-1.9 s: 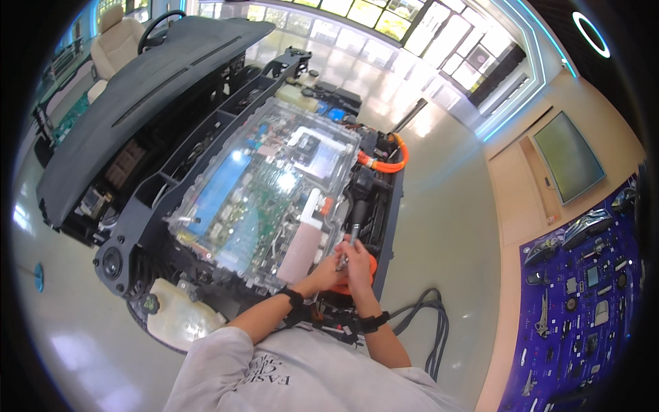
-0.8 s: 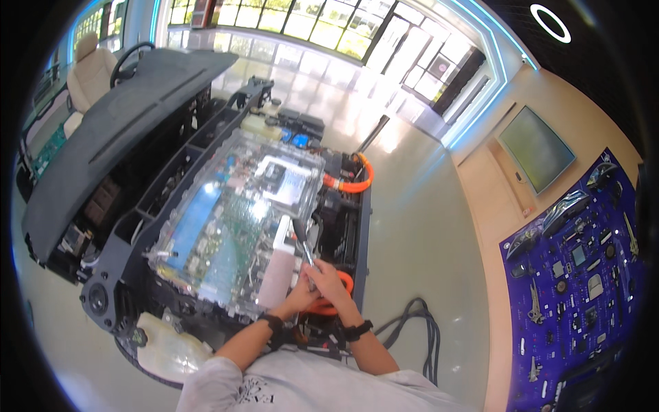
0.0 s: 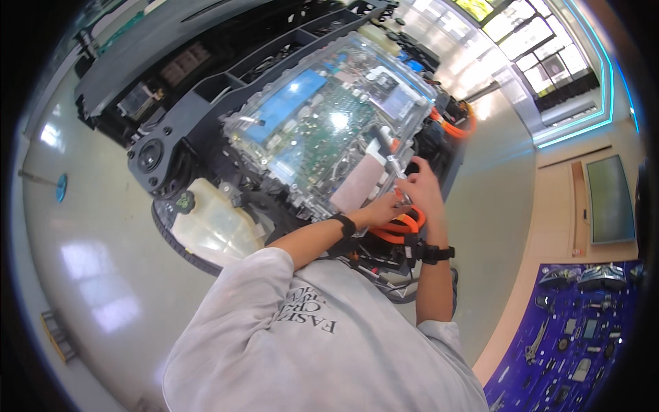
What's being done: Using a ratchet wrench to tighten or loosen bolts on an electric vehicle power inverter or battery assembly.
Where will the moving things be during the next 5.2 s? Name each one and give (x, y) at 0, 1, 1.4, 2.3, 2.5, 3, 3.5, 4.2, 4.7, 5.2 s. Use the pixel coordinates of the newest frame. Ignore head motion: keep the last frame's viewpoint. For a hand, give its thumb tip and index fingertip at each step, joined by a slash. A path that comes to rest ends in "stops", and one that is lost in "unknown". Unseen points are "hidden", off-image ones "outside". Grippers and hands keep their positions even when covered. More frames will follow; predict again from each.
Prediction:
ratchet wrench with black grip: (396, 168) (419, 206) (423, 239) (416, 188) (426, 212) (406, 160) (388, 162) (387, 160) (402, 234) (419, 195)
left hand: (413, 212)/(407, 213) (417, 215)/(406, 216) (418, 212)/(406, 216) (412, 213)/(401, 217) (410, 217)/(399, 219) (401, 213)/(404, 208) (400, 209)/(406, 203) (397, 203)/(399, 201) (390, 213)/(392, 210) (373, 211)/(382, 196)
right hand: (404, 183)/(417, 162) (424, 212)/(423, 204) (409, 219)/(412, 221) (408, 204)/(412, 196) (419, 224)/(422, 219) (401, 195)/(409, 162) (390, 190)/(398, 174) (400, 171)/(400, 157) (397, 221)/(412, 210) (414, 201)/(419, 192)

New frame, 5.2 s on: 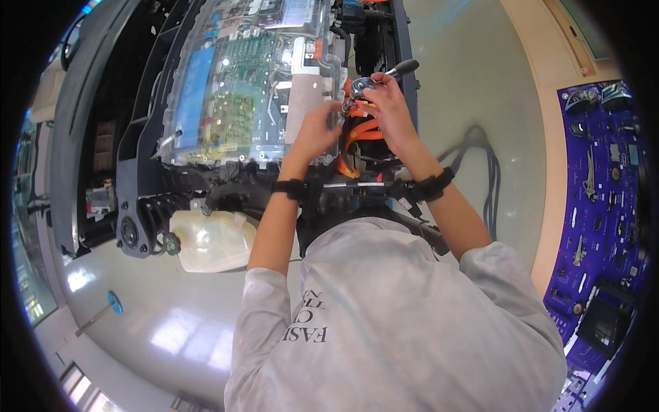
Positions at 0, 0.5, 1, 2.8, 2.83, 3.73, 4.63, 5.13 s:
ratchet wrench with black grip: (375, 80) (373, 69) (356, 65) (522, 292) (524, 292) (545, 213) (440, 23) (324, 38)
black stanchion post with blue base: (424, 231) (424, 231) (424, 231) (424, 231) (424, 231) (428, 221) (406, 218) (407, 235)
left hand: (340, 124)/(340, 104) (340, 116)/(339, 106) (336, 124)/(337, 110) (456, 222)/(456, 215) (454, 221)/(454, 214) (431, 231)/(420, 236) (439, 238)/(435, 242) (436, 197)/(438, 200)
right hand: (369, 90)/(372, 77) (366, 84)/(364, 71) (351, 98)/(346, 88) (535, 291)/(535, 290) (534, 295)/(534, 293) (555, 210)/(553, 207) (448, 34)/(442, 28) (338, 50)/(330, 48)

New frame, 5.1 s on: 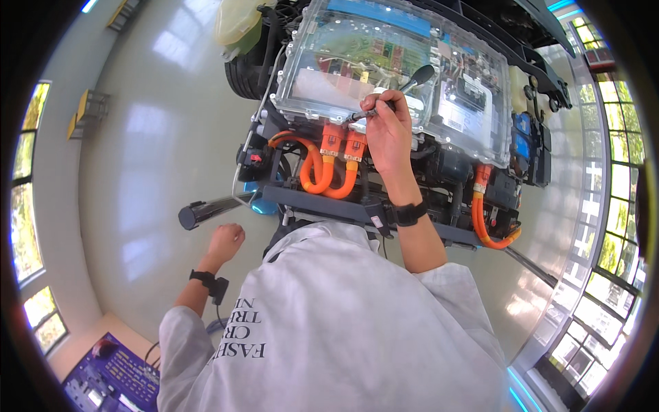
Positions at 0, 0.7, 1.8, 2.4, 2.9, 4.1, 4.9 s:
ratchet wrench with black grip: (396, 95) (377, 87) (382, 104) (374, 115) (353, 82) (361, 69) (293, 128)
left hand: (243, 237)/(240, 239) (259, 259)/(260, 260) (355, 127)/(359, 90) (358, 128)/(354, 123) (359, 120)/(351, 124) (377, 97)/(368, 102) (365, 111)/(361, 105)
right hand: (382, 107)/(385, 100) (351, 106)/(351, 100) (369, 107)/(369, 88) (414, 108)/(411, 109) (359, 42)/(366, 53) (346, 32)/(355, 39) (303, 135)/(304, 126)

